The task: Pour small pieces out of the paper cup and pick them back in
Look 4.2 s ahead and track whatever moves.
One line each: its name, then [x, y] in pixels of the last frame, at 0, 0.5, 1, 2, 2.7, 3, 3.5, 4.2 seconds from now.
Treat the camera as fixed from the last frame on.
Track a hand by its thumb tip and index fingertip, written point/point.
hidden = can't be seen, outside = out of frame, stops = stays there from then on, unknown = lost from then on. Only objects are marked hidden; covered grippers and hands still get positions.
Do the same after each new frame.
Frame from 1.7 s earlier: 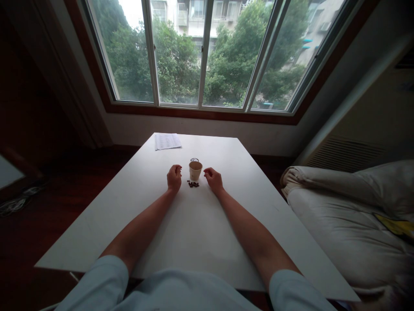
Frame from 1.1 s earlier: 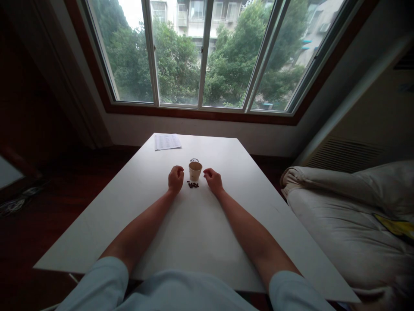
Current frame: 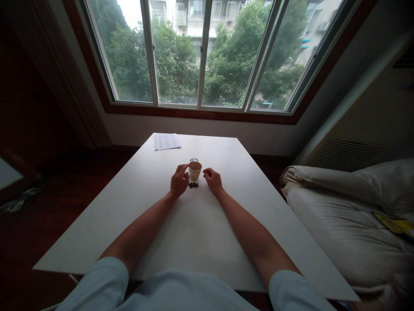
left hand: [188, 174]/[191, 166] [192, 177]/[193, 165] [191, 176]/[193, 166] [189, 181]/[189, 181] stops
right hand: [206, 174]/[204, 173] [205, 175]/[202, 174] [195, 186]/[193, 184] [195, 179]/[195, 179] [202, 174]/[197, 172] [201, 173]/[198, 165] [198, 175]/[197, 163] [207, 173]/[204, 172]

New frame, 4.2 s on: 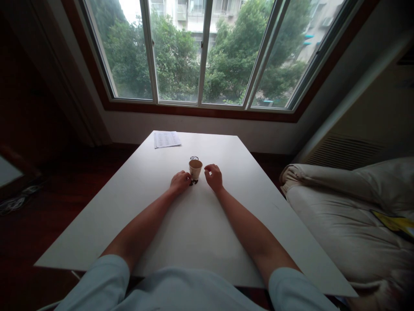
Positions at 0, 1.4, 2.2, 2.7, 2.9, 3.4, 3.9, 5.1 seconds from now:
small dark bean: hidden [201, 178] [208, 168] [205, 163] hidden hidden hidden hidden
right hand: [208, 171]/[205, 170] [204, 179]/[202, 180] [208, 167]/[208, 166] [208, 164]/[204, 162] [203, 166]/[201, 162] [207, 169]/[204, 171] [199, 181]/[196, 180] [204, 175]/[203, 176]

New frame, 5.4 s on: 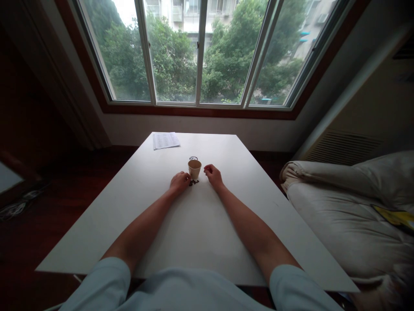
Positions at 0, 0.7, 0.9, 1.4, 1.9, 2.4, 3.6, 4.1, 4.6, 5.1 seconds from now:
small dark bean: [204, 172] [206, 172] [206, 172] hidden hidden hidden hidden [206, 171] [202, 163] hidden
right hand: [206, 171]/[205, 169] [210, 171]/[207, 171] [211, 172]/[208, 170] [206, 174]/[205, 172] [203, 176]/[205, 168] [201, 176]/[198, 170] [205, 175]/[205, 173] [207, 171]/[204, 170] [203, 163]/[203, 160] [207, 166]/[203, 164]

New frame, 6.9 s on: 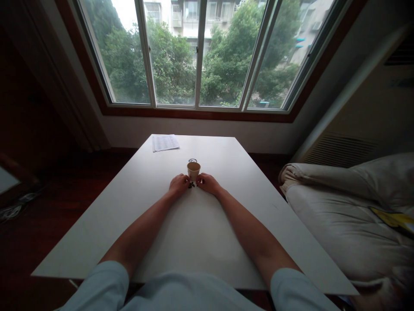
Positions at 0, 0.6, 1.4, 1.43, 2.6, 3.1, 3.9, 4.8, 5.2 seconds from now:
right hand: [199, 184]/[197, 183] [202, 182]/[202, 180] [206, 175]/[205, 173] [206, 174]/[205, 172] [198, 168]/[195, 165] [207, 169]/[206, 169] [199, 180]/[200, 181] stops

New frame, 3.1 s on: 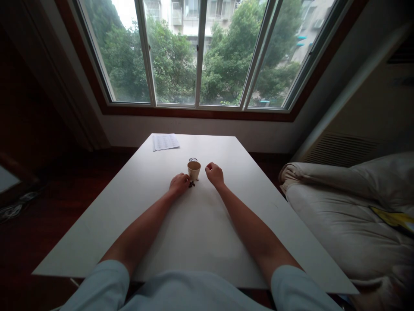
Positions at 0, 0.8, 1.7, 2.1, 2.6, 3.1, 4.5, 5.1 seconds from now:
small dark bean: [198, 180] [198, 180] [198, 179] [199, 179] [201, 176] [204, 171] hidden hidden
right hand: [207, 168]/[206, 169] [199, 179]/[201, 180] [200, 179]/[200, 179] [200, 179]/[200, 180] [203, 176]/[203, 177] [207, 173]/[204, 172] [199, 175]/[195, 168] [208, 172]/[204, 171]

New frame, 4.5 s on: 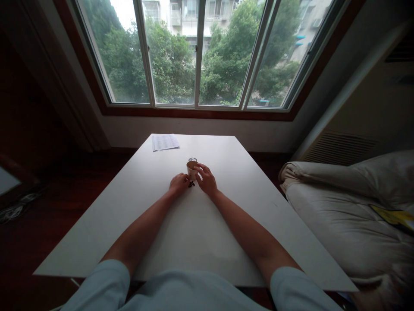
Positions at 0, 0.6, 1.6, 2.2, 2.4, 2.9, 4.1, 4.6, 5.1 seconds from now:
right hand: [198, 174]/[194, 167] [207, 171]/[203, 171] [194, 184]/[193, 183] [199, 181]/[198, 180] [201, 178]/[201, 178] [204, 178]/[201, 179] [200, 181]/[199, 181] [204, 175]/[202, 175] [209, 167]/[206, 165]

